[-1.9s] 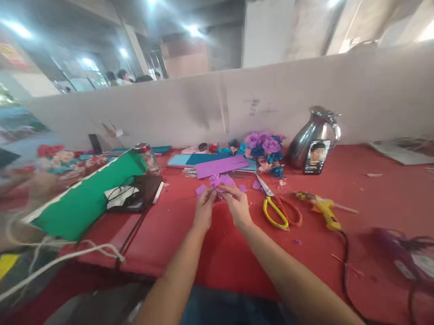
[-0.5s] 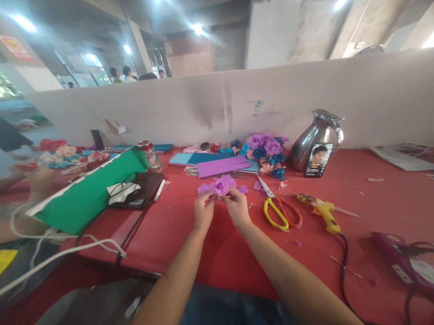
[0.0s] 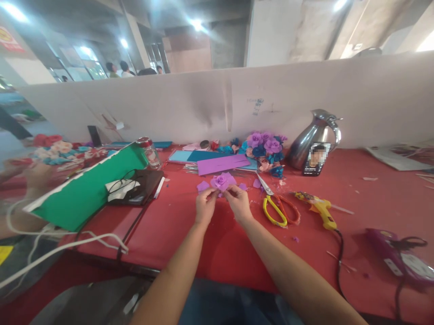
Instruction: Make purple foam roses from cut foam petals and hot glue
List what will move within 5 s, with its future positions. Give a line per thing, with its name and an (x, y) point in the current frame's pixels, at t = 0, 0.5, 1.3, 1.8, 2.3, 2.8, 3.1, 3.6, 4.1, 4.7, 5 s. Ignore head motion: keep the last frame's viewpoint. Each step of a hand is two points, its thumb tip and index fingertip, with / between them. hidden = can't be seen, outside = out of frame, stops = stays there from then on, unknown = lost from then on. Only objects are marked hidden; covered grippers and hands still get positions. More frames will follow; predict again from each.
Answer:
purple foam rose: (221, 182) (226, 182) (219, 185) (221, 186) (219, 186) (218, 189) (214, 188) (215, 185) stops
right hand: (222, 191)/(221, 191) (223, 190)/(224, 192) (223, 193)/(221, 194) (224, 194)/(223, 193) (225, 196)/(220, 194) (225, 197)/(221, 195) (238, 187)/(235, 185) (219, 197)/(218, 195) (220, 194)/(221, 199) (220, 197)/(219, 197) (224, 197)/(223, 194)

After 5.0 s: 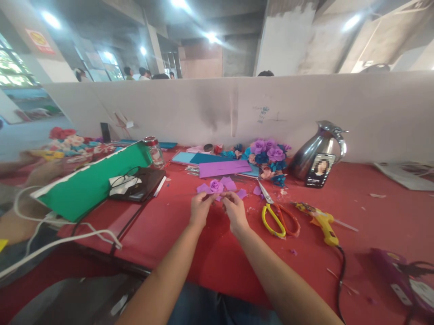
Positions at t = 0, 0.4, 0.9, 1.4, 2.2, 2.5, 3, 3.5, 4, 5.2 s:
right hand: (223, 200)/(221, 197) (217, 198)/(215, 199) (216, 198)/(215, 200) (219, 201)/(213, 199) (225, 197)/(220, 192) (228, 188)/(224, 190) (226, 188)/(224, 193) (224, 191)/(222, 190) (224, 191)/(222, 191) (226, 190)/(225, 194)

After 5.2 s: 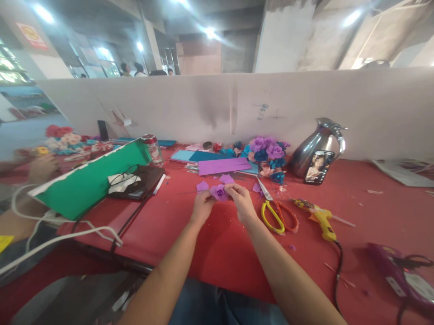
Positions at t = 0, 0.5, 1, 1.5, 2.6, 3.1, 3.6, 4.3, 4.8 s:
purple foam rose: (219, 192) (219, 192) (219, 192) (215, 188) (214, 189) (212, 188) (212, 184) (219, 185) (217, 185)
left hand: (219, 196)/(221, 196) (218, 196)/(219, 198) (218, 196)/(220, 196) (215, 194)/(215, 193) (209, 195)/(211, 189) (215, 192)/(214, 194) (219, 193)/(218, 197) (222, 196)/(220, 203) (221, 195)/(219, 203)
right hand: (226, 188)/(224, 191) (226, 188)/(225, 186) (227, 187)/(225, 185) (222, 190)/(223, 194) (216, 195)/(219, 199) (220, 196)/(220, 197) (219, 193)/(220, 189) (218, 192)/(221, 193) (219, 192)/(219, 196)

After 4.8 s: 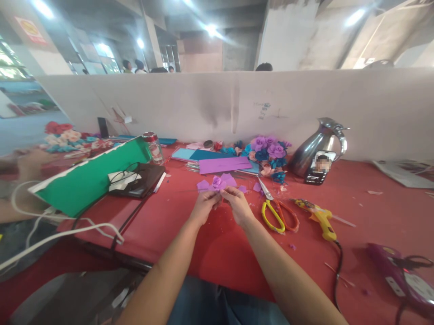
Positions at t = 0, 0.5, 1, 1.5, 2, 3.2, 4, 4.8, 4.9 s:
purple foam rose: (218, 184) (218, 183) (218, 182) (218, 183) (218, 183) (219, 187) (196, 178) stops
left hand: (222, 194)/(220, 202) (220, 192)/(218, 193) (218, 190)/(219, 191) (219, 191)/(218, 195) (219, 191)/(219, 195) (218, 191)/(218, 193) (202, 183)/(201, 185) (199, 184)/(198, 184) (199, 184)/(197, 183)
right hand: (220, 191)/(220, 194) (221, 189)/(221, 192) (220, 189)/(220, 190) (220, 190)/(220, 192) (221, 189)/(222, 191) (221, 190)/(219, 192) (247, 180)/(243, 184) (210, 200)/(207, 199) (210, 195)/(207, 198)

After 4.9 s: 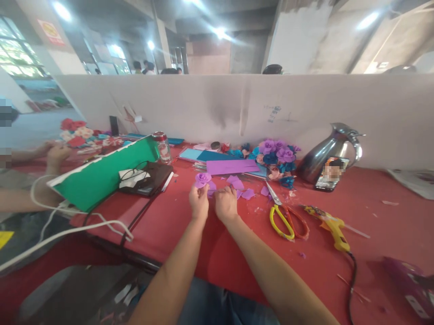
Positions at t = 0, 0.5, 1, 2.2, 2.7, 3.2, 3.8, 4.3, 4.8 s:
purple foam rose: (203, 181) (202, 180) (185, 185) (226, 195) stops
yellow hot glue gun: (332, 223) (332, 223) (332, 223) (345, 208) (273, 215) (251, 214) (254, 214) (259, 213) (260, 213)
left hand: (207, 185)/(205, 184) (212, 185)/(210, 184) (199, 182)/(198, 183) (231, 201)/(230, 201) (228, 203)/(224, 202) stops
right hand: (217, 196)/(214, 199) (227, 190)/(225, 191) (239, 188)/(235, 187) (327, 217)/(333, 216) (264, 228)/(268, 227) (249, 223)/(249, 219) (251, 222)/(252, 217) (255, 220)/(257, 216) (257, 220)/(258, 217)

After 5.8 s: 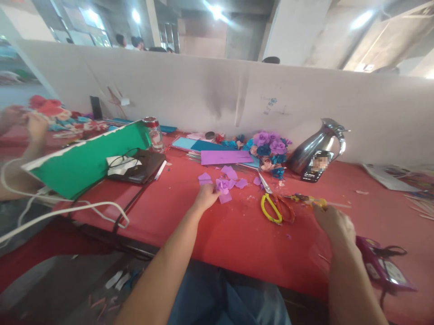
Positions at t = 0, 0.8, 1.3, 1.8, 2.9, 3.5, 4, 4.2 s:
purple foam rose: (222, 187) (228, 189) (223, 175) stops
left hand: (224, 192)/(221, 194) (229, 195)/(229, 189) (222, 178)/(221, 181) (223, 182)/(221, 181) stops
right hand: (314, 204)/(315, 212) (236, 198)/(233, 202) (240, 179)/(240, 181) (240, 179)/(241, 181) (238, 177)/(239, 180) (237, 178)/(236, 180) stops

